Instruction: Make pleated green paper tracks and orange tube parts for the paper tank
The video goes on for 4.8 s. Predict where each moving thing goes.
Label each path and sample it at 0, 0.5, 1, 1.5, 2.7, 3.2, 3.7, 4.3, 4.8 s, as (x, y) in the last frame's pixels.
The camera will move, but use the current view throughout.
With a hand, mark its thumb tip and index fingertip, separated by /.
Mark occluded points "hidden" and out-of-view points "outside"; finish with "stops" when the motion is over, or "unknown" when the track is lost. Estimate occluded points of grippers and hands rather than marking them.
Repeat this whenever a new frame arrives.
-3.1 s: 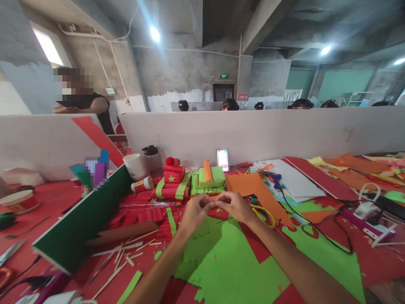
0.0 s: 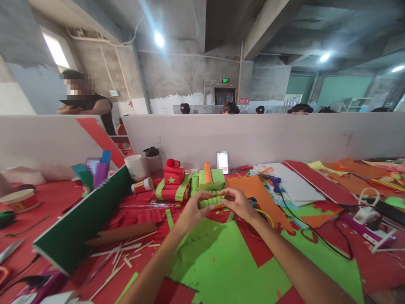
pleated green paper strip: (213, 201) (213, 199) (214, 197) (213, 193) (214, 214) (209, 226) (208, 227) (213, 232) (216, 234)
small green paper sheet: (230, 247) (230, 247) (230, 247) (230, 247) (230, 247) (228, 247) (224, 238) (226, 234) (229, 236)
left hand: (215, 205)/(213, 197) (208, 201)/(208, 196) (205, 200)/(205, 195) (203, 195)/(201, 191) (208, 200)/(210, 196) (211, 207)/(212, 202) (211, 204)/(211, 198) (219, 209)/(212, 213) (219, 207)/(216, 213)
right hand: (221, 200)/(219, 196) (224, 198)/(222, 195) (227, 195)/(225, 191) (230, 193)/(230, 192) (224, 236)/(225, 223) (225, 235)/(224, 224) (225, 212)/(220, 206) (222, 210)/(217, 204) (221, 209)/(221, 210)

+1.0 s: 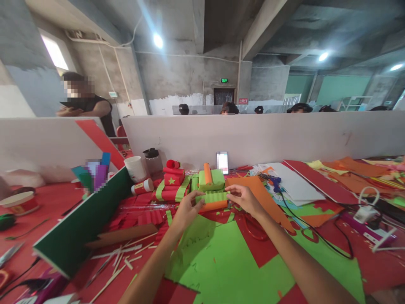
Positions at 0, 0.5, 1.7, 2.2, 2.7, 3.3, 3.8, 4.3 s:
pleated green paper strip: (214, 198) (214, 194) (214, 215) (210, 227) (208, 228) (214, 233) (216, 235) (219, 237)
small green paper sheet: (229, 246) (229, 246) (229, 246) (229, 248) (225, 239) (226, 234) (230, 237) (231, 238)
left hand: (205, 200)/(205, 196) (203, 196)/(201, 192) (208, 201)/(210, 196) (211, 208)/(212, 203) (211, 205)/(211, 199) (220, 210)/(213, 214) (219, 208)/(216, 213) (221, 211)/(217, 209)
right hand: (227, 196)/(226, 192) (230, 193)/(230, 192) (224, 237)/(225, 223) (225, 236)/(224, 224) (225, 213)/(220, 206) (223, 211)/(217, 205) (221, 209)/(221, 210) (221, 210)/(218, 205)

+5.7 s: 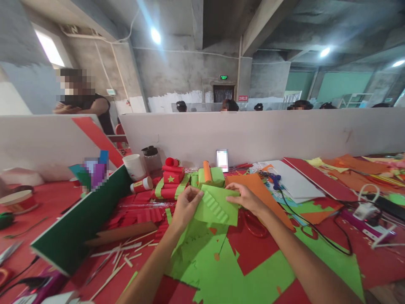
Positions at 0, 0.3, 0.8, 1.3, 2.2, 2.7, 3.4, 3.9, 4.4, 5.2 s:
pleated green paper strip: (215, 207) (209, 209) (191, 225) (204, 232) (214, 232) (213, 234) (211, 229) (211, 227) (211, 227) (208, 232)
small green paper sheet: (217, 206) (229, 194) (230, 234) (222, 238) (224, 236) (226, 238) (224, 233) (224, 232) (224, 232) (222, 235)
left hand: (205, 194)/(202, 196) (206, 194)/(203, 197) (210, 201)/(208, 204) (220, 206)/(217, 208) (220, 207)/(216, 212) (220, 206)/(217, 212) (221, 207)/(217, 206) (220, 205)/(219, 204) (218, 205)/(220, 200) (217, 205)/(215, 212)
right hand: (227, 198)/(227, 190) (236, 183)/(237, 178) (227, 213)/(222, 205) (222, 218)/(218, 209) (220, 206)/(220, 206) (220, 206)/(219, 205) (220, 203)/(220, 200) (221, 202)/(220, 200) (221, 202)/(220, 200) (219, 205)/(218, 204)

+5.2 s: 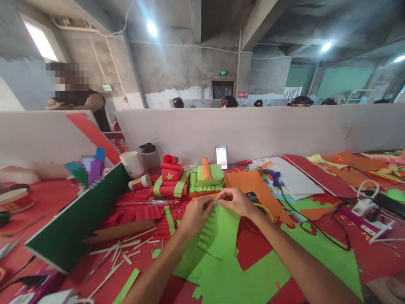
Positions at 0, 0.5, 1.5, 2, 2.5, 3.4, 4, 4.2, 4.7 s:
pleated green paper strip: (207, 229) (208, 230) (192, 241) (200, 237) (201, 236) (202, 235) (204, 234) (204, 235) (209, 228)
small green paper sheet: (221, 232) (222, 233) (205, 258) (215, 247) (216, 243) (217, 240) (219, 241) (219, 242) (222, 228)
gray-blue pen: hidden hidden hidden hidden hidden (230, 200) (234, 194) (235, 192) (239, 186)
left hand: (216, 203)/(214, 209) (216, 205)/(216, 209) (212, 216)/(208, 219) (215, 208)/(210, 213) (214, 207)/(210, 211) (213, 206)/(210, 210) (214, 206)/(211, 210) (215, 207)/(212, 211) (214, 202)/(211, 205)
right hand: (218, 202)/(217, 201) (218, 203)/(218, 202) (250, 188)/(249, 189) (229, 199)/(228, 200) (230, 201)/(227, 200) (226, 192)/(227, 199) (225, 202)/(227, 203) (226, 205)/(227, 205) (237, 186)/(229, 178)

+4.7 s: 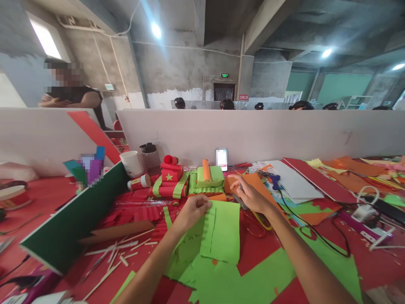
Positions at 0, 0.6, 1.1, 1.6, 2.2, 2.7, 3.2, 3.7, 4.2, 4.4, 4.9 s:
pleated green paper strip: (208, 231) (211, 228) (212, 227) (212, 227) (211, 224) stops
small green paper sheet: (221, 231) (224, 228) (224, 226) (224, 226) (224, 223) stops
gray-blue pen: (239, 189) (247, 186) (250, 181) (241, 188) (234, 193) (232, 194) (231, 195) stops
left hand: (214, 204)/(210, 207) (216, 203)/(212, 206) (214, 202)/(211, 205) (215, 202)/(211, 205) (212, 200)/(210, 203) stops
right hand: (237, 189)/(229, 180) (246, 174)/(241, 170) (246, 178)/(239, 170) (228, 188)/(227, 188) (224, 195)/(219, 193) (223, 195)/(218, 192) (222, 196)/(221, 195) stops

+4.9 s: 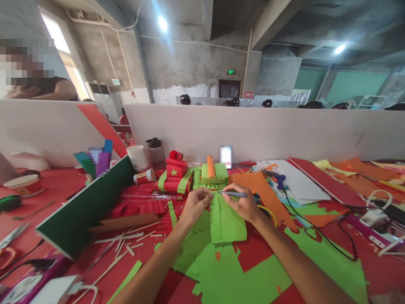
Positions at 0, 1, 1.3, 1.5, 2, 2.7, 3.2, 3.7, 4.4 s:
pleated green paper strip: (216, 220) (216, 220) (211, 227) (205, 243) (205, 246) stops
small green paper sheet: (228, 220) (230, 221) (227, 224) (229, 238) (222, 255) stops
gray-blue pen: (234, 193) (239, 192) (244, 188) (238, 200) (236, 209) (236, 201) (237, 193) (239, 188) (236, 189)
left hand: (216, 195)/(213, 198) (216, 196)/(213, 198) (218, 203)/(214, 203) (221, 215)/(217, 215) (217, 220)/(215, 219) (214, 216)/(215, 213) (221, 201)/(218, 203) (216, 198)/(218, 198) (217, 203)/(218, 203)
right hand: (226, 195)/(224, 195) (230, 189)/(224, 185) (236, 185)/(230, 184) (230, 202)/(230, 199) (235, 213)/(229, 212) (228, 206)/(229, 203) (225, 198)/(230, 195) (233, 186)/(226, 190) (230, 189)/(225, 191)

